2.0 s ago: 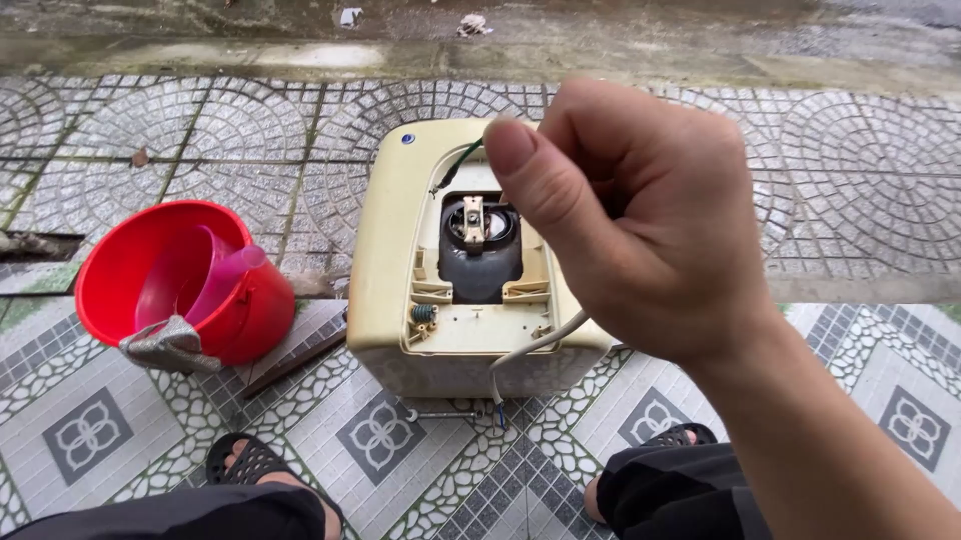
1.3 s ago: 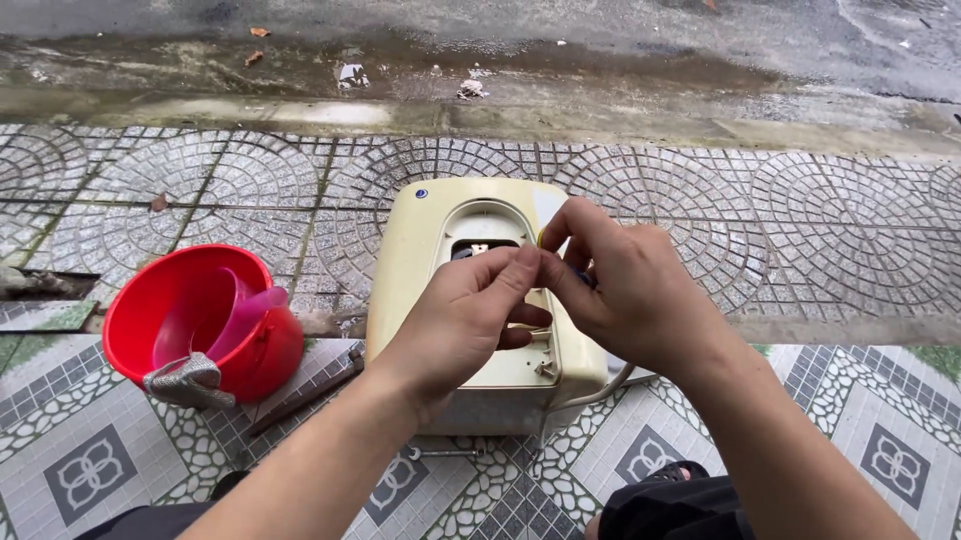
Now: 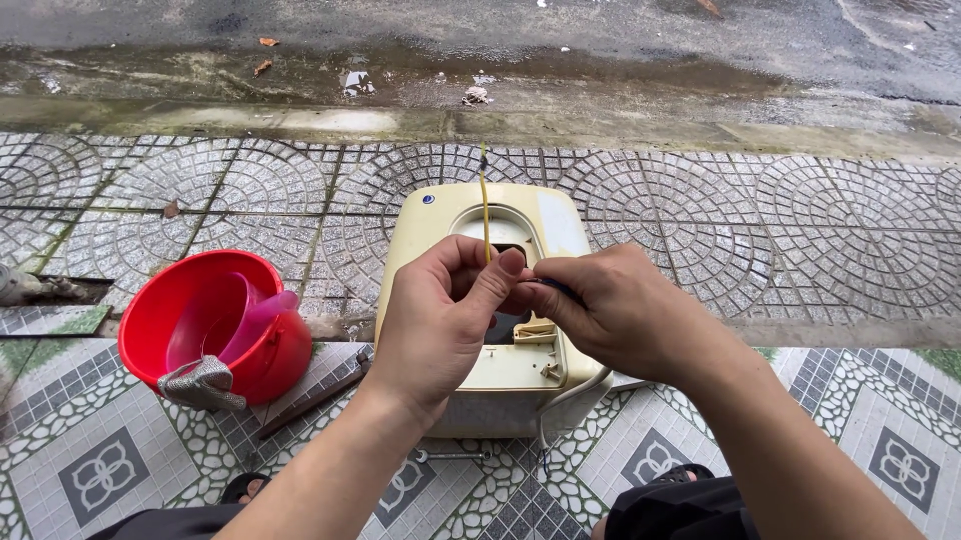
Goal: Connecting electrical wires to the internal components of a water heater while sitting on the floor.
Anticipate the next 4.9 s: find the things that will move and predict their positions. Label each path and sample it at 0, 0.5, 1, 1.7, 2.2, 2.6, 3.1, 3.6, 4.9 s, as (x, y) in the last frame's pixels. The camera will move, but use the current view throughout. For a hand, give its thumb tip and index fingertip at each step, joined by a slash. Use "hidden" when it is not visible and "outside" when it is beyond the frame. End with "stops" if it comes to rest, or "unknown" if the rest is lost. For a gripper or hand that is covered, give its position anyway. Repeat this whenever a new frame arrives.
grey power cable with yellow-green and blue wires: (553, 285) (549, 285) (552, 288) (555, 294) (559, 299) (562, 305) (566, 307) (570, 317) (534, 318)
left hand: (518, 257)/(508, 277) (526, 271)/(516, 272) (529, 273)/(518, 272) (528, 278)/(520, 279) (533, 285)/(526, 285) (537, 292)/(529, 291) (546, 292)/(538, 294) (555, 307)/(548, 308) unknown
right hand: (519, 298)/(527, 304) (528, 296)/(545, 309) (527, 299)/(551, 313) (526, 304)/(560, 318) (528, 308)/(575, 329) (536, 309)/(574, 331) (531, 311)/(566, 334) (534, 319)/(570, 339) (531, 317)/(561, 348)

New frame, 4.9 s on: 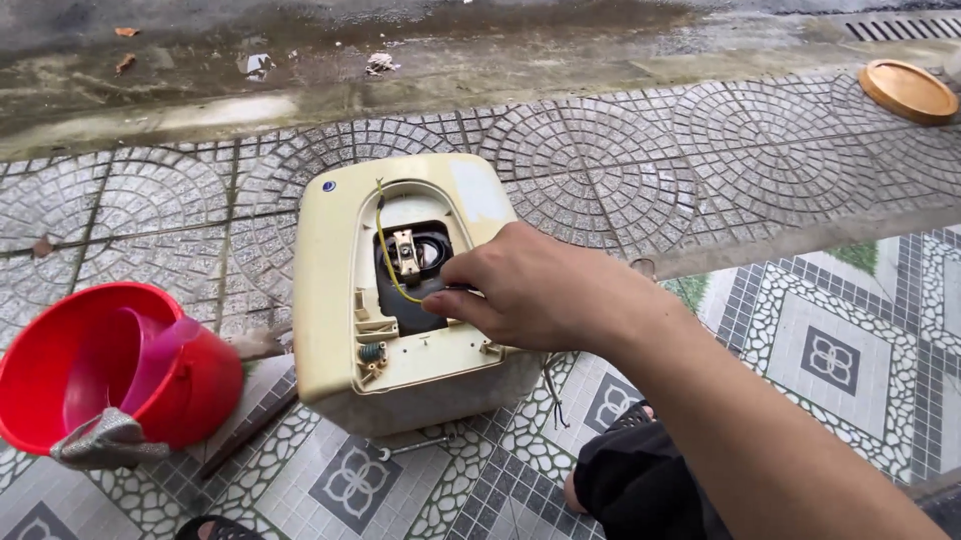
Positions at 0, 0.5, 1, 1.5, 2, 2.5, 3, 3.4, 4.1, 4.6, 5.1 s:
grey power cable with yellow-green and blue wires: (435, 297) (435, 275) (443, 274) (472, 289) (448, 274) (424, 276) (426, 233) (431, 215) (416, 232) (392, 247) (397, 245)
right hand: (430, 298)/(474, 324) (420, 287)/(471, 309) (436, 278)/(461, 300) (455, 297)/(490, 318) (448, 278)/(460, 300) (428, 286)/(415, 262) (433, 245)/(458, 253) (434, 211)/(477, 257) (416, 229)/(467, 282) (399, 255)/(428, 309) (410, 253)/(455, 310)

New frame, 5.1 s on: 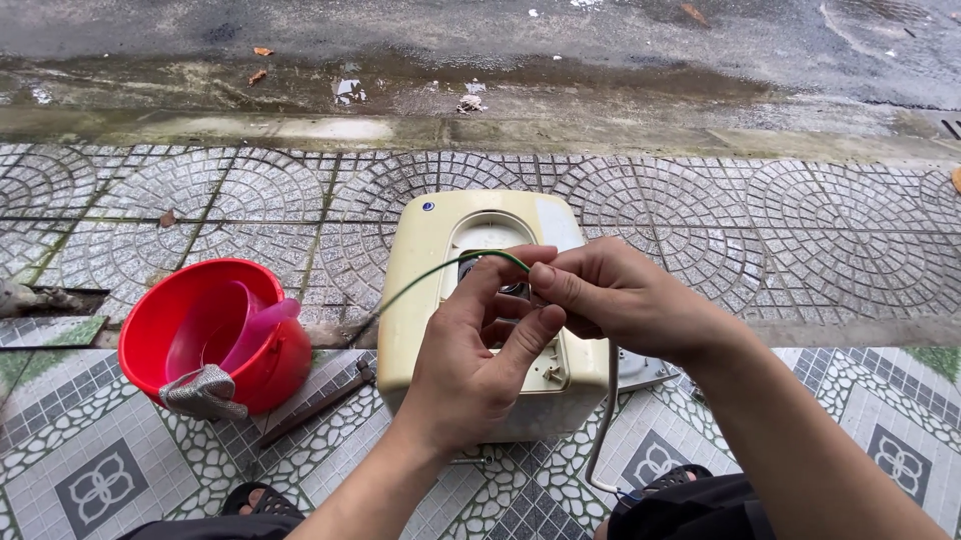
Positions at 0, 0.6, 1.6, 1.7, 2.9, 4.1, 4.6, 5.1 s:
grey power cable with yellow-green and blue wires: (526, 268) (534, 281) (515, 308) stops
left hand: (559, 309)/(553, 260) (563, 325)/(541, 287) (559, 342)/(541, 288) (558, 341)/(540, 287) (552, 328)/(538, 287) (552, 327)/(538, 289) stops
right hand: (534, 277)/(560, 329) (545, 280)/(579, 342) (530, 296)/(577, 342) (527, 296)/(581, 344) (521, 293)/(561, 358) (519, 292)/(560, 355) (515, 295)/(558, 360) (517, 306)/(557, 367)

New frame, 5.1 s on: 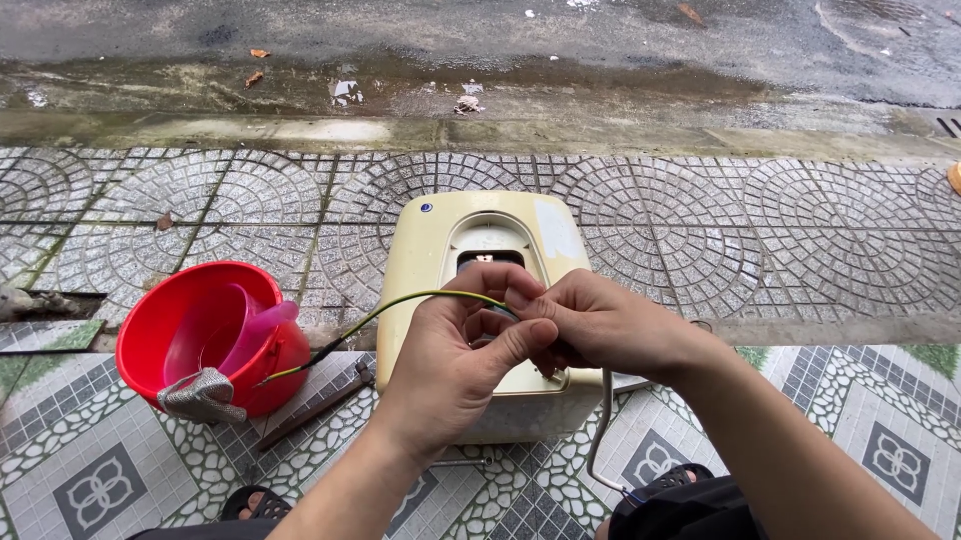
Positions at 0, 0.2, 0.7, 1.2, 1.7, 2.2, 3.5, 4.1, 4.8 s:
grey power cable with yellow-green and blue wires: (514, 312) (514, 314) (513, 315) (513, 314) (503, 322) (501, 320) (504, 321) (505, 323) (503, 331)
left hand: (551, 327)/(536, 296) (550, 326)/(537, 299) (552, 323)/(539, 299) (551, 322)/(540, 296) (549, 315)/(542, 312) (549, 313)/(542, 308) (550, 314)/(544, 310) (551, 316)/(545, 312) (555, 319)/(550, 323)
right hand: (516, 306)/(556, 367) (513, 324)/(561, 372) (511, 322)/(560, 367) (517, 322)/(550, 365) (510, 317)/(546, 371) (513, 314)/(561, 363) (511, 315)/(560, 365) (509, 317)/(555, 367) (510, 328)/(542, 375)

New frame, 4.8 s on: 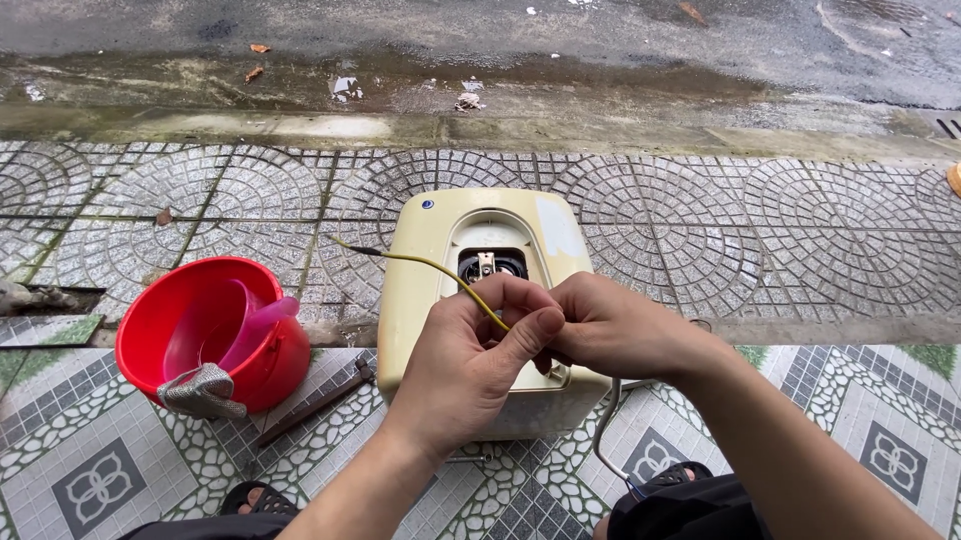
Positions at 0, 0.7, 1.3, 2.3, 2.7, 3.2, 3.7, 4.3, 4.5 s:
right hand: (513, 324)/(545, 371) (511, 327)/(551, 369) (517, 334)/(560, 366) (520, 333)/(541, 373) (529, 337)/(535, 373) (528, 336)/(542, 373) (523, 334)/(542, 373) (532, 344)/(563, 368) (537, 346)/(545, 373)

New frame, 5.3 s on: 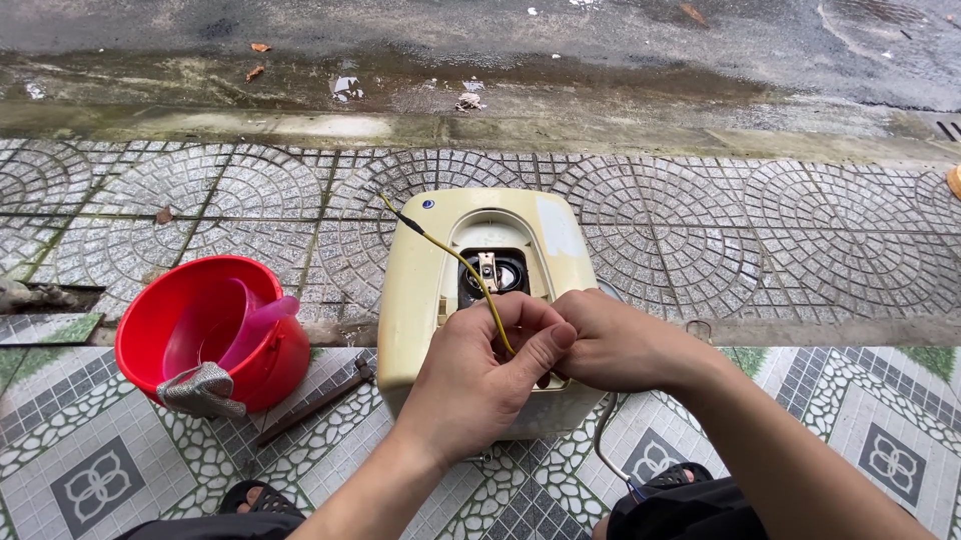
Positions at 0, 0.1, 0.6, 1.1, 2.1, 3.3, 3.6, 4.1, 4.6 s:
grey power cable with yellow-green and blue wires: (510, 349) (510, 350) (511, 353) (511, 353) (505, 329) (580, 300) (584, 299) (584, 312) (584, 314)
left hand: (571, 330)/(565, 343) (571, 330)/(565, 343) (570, 333)/(565, 345) (570, 335)/(565, 347) (557, 309)/(560, 315) (538, 301)/(545, 286) (541, 300)/(546, 286) (539, 302)/(541, 288) (515, 274)/(526, 264)
right hand: (542, 351)/(557, 371) (542, 351)/(558, 370) (545, 355)/(558, 371) (550, 355)/(562, 369) (525, 313)/(566, 353) (538, 314)/(590, 341) (543, 312)/(568, 340) (556, 336)/(596, 330) (584, 345)/(597, 330)

